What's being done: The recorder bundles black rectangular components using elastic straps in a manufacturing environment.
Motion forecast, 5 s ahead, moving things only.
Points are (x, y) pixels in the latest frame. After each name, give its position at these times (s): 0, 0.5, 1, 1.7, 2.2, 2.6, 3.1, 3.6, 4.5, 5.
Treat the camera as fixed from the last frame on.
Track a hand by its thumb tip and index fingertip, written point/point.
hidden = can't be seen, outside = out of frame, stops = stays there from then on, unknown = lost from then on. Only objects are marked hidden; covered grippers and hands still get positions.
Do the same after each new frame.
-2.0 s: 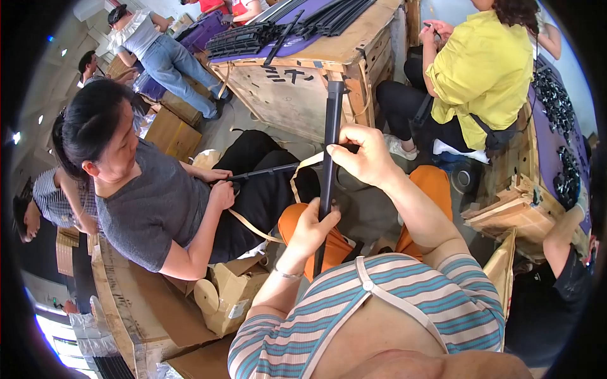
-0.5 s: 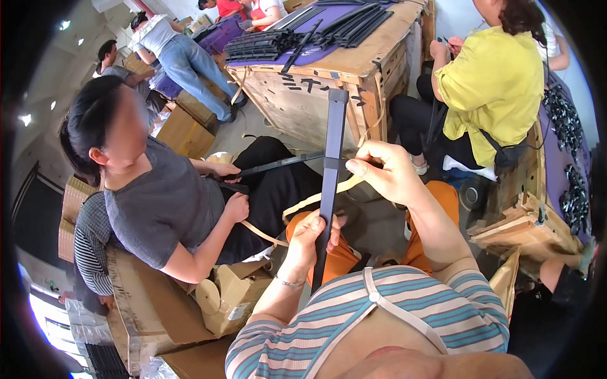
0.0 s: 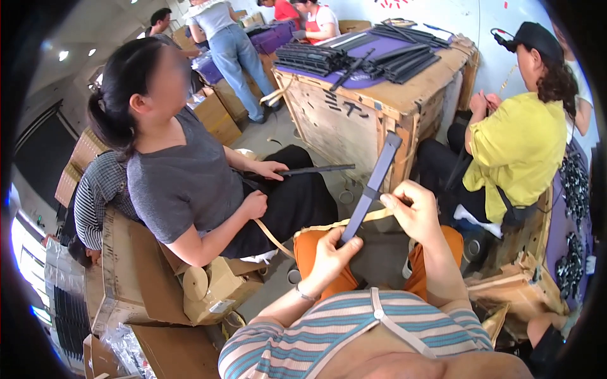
bundle of long black bars: (361, 208) (346, 207) (331, 209) (341, 212) (349, 229) (354, 233) (360, 230) (345, 227) (342, 227) (358, 224)
black strap with tan paper backing: (377, 214) (367, 216) (372, 215) (371, 210) (354, 201) (353, 213) (354, 212) (337, 192) (361, 191) (356, 190)
left hand: (360, 237)/(356, 241) (351, 232)/(348, 228) (324, 226)/(330, 229) (327, 226)/(340, 239) (342, 235)/(354, 246) (359, 218)/(370, 234) (372, 211)/(374, 231) (346, 201)/(353, 231) (336, 198)/(338, 236) (351, 194)/(351, 231)
right hand: (386, 198)/(397, 205) (378, 203)/(393, 210) (381, 201)/(395, 207) (380, 196)/(392, 201) (367, 207)/(365, 202) (371, 220)/(373, 220) (382, 217)/(386, 221) (362, 211)/(362, 215) (366, 196)/(360, 197) (372, 207)/(361, 198)

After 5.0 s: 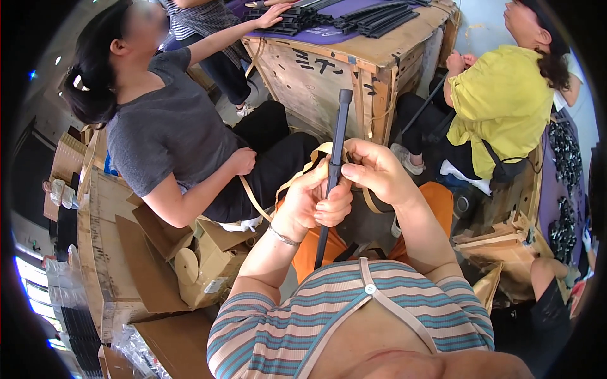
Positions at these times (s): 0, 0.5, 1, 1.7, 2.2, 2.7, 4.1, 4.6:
bundle of long black bars: (331, 188) (344, 189) (356, 183) (328, 161) (342, 155) (355, 151) (352, 154) (348, 159)
black strap with tan paper backing: (324, 150) (322, 163) (348, 140) (333, 211) (314, 196) (365, 167) (333, 174) (330, 172)
left hand: (320, 154)/(325, 196) (340, 161)/(347, 195) (332, 231)/(338, 238) (332, 205)/(337, 206) (345, 206)/(342, 207) (343, 213)/(345, 204) (341, 218)/(346, 207) (342, 195)/(343, 196)
right hand: (345, 168)/(331, 159) (351, 170)/(343, 161) (380, 168)/(369, 146) (348, 222)/(346, 224) (356, 215)/(356, 217) (378, 159)/(379, 160) (356, 162)/(357, 163) (352, 167)/(359, 169)

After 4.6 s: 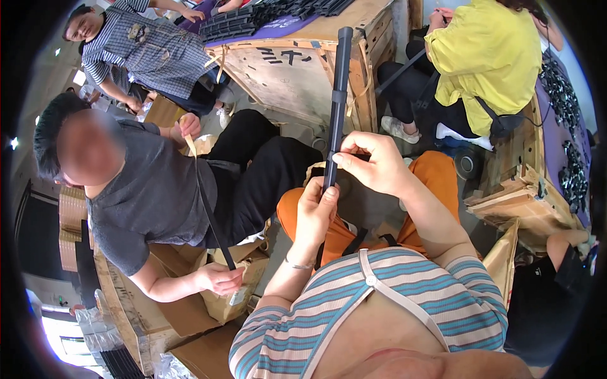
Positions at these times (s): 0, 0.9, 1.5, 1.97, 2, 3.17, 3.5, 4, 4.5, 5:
bundle of long black bars: (333, 149) (329, 159) (317, 163) (318, 162) (318, 162) (313, 159) (317, 155) (317, 151) (318, 157) (329, 160)
black strap with tan paper backing: (316, 167) (342, 155) (332, 157) (341, 169) (342, 169) (339, 171) (297, 163) (296, 171) (300, 166) (307, 160)
left hand: (335, 187)/(336, 187) (323, 185)/(342, 190) (309, 175)/(326, 184) (307, 181)/(326, 193) (308, 182)/(326, 195) (299, 187)/(326, 199) (306, 186)/(328, 196) (303, 190)/(329, 210) (305, 185)/(318, 210) (312, 181)/(336, 198)
right hand: (338, 157)/(346, 157) (339, 154)/(349, 157) (340, 155)/(352, 155) (355, 164)/(367, 164) (355, 164)/(367, 165) (347, 172)/(350, 165) (334, 171)/(332, 167) (324, 174)/(318, 181) (320, 168)/(308, 161) (339, 168)/(322, 158)

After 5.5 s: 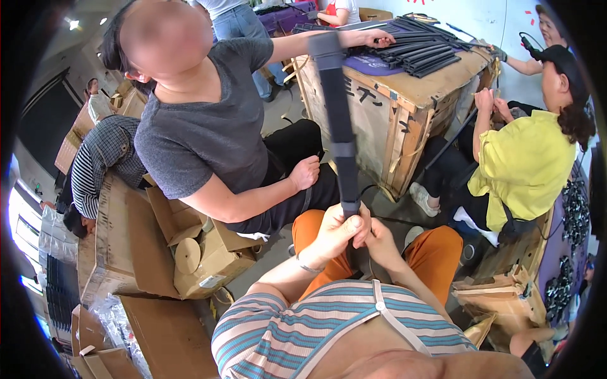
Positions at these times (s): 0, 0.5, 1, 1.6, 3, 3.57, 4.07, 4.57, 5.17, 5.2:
bundle of long black bars: (349, 185) (290, 224) (320, 276) (321, 274) (347, 253) (360, 254) (363, 253) (369, 261) (370, 268) (370, 268)
black strap with tan paper backing: (372, 261) (372, 207) (368, 237) (370, 227) (371, 261) (372, 263) (379, 257) (376, 262) (385, 265) (385, 264)
left hand: (355, 218)/(361, 226) (304, 226)/(313, 209) (298, 266)/(301, 270) (346, 266)/(347, 272) (361, 244)/(367, 248) (369, 250)/(369, 254) (372, 250)/(374, 256) (376, 255)/(376, 260) (380, 262)/(382, 263) (381, 262)/(383, 264)
right hand: (361, 227)/(357, 229) (381, 231)/(377, 235) (377, 245)/(383, 245) (380, 243)/(386, 242) (376, 261)/(380, 268) (374, 258)/(371, 263) (387, 255)/(383, 261) (380, 247)/(377, 253) (384, 256)/(386, 260) (385, 256)/(387, 260)

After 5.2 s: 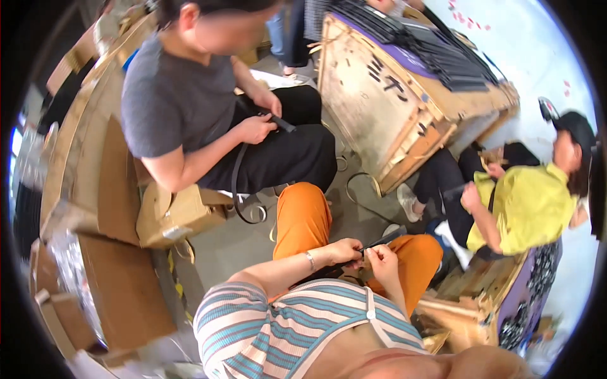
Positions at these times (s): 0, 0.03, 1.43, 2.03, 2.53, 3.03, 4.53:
bundle of long black bars: (347, 260) (348, 259) (389, 213) (362, 196) (371, 198) (380, 200) (375, 207)
black strap with tan paper backing: (365, 260) (365, 258) (422, 213) (403, 202) (405, 207) (412, 205) (406, 205)
left hand: (359, 255)/(360, 256) (360, 256)/(361, 258) (381, 219)/(379, 232) (379, 173)/(384, 190) (373, 194)/(377, 207) (371, 202)/(372, 217) (372, 202)/(371, 222)
right hand: (366, 251)/(367, 255) (367, 250)/(368, 255) (428, 204)/(423, 203) (419, 202)/(413, 200) (415, 195)/(412, 196) (423, 189)/(419, 190) (419, 184)/(412, 190)

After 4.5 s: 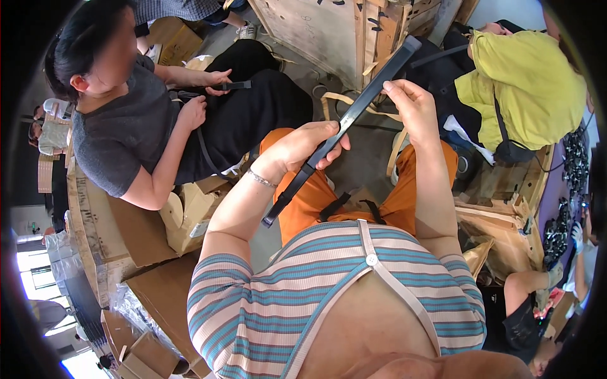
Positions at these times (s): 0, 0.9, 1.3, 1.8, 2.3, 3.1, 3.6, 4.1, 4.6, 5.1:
bundle of long black bars: (341, 128) (342, 127) (332, 126) (331, 129) (327, 120) (331, 126) (332, 122) (317, 119) (303, 114) (292, 118)
black strap with tan paper backing: (381, 112) (373, 123) (372, 122) (370, 124) (374, 120) (371, 105) (370, 109) (350, 115) (339, 95) (347, 88)
left hand: (336, 123)/(345, 146) (335, 127)/(345, 144) (331, 121)/(336, 137) (331, 120)/(336, 135) (326, 117)/(331, 131) (328, 122)/(333, 137) (328, 121)/(331, 138) (321, 130)/(314, 134) (297, 126)/(311, 136) (283, 121)/(300, 128)
right hand: (387, 83)/(383, 91) (375, 91)/(374, 94) (376, 95)/(376, 99) (375, 88)/(372, 91) (384, 97)/(383, 99) (374, 91)/(372, 92) (369, 85)/(368, 90) (350, 90)/(360, 99) (343, 91)/(353, 97) (356, 98)/(370, 107)

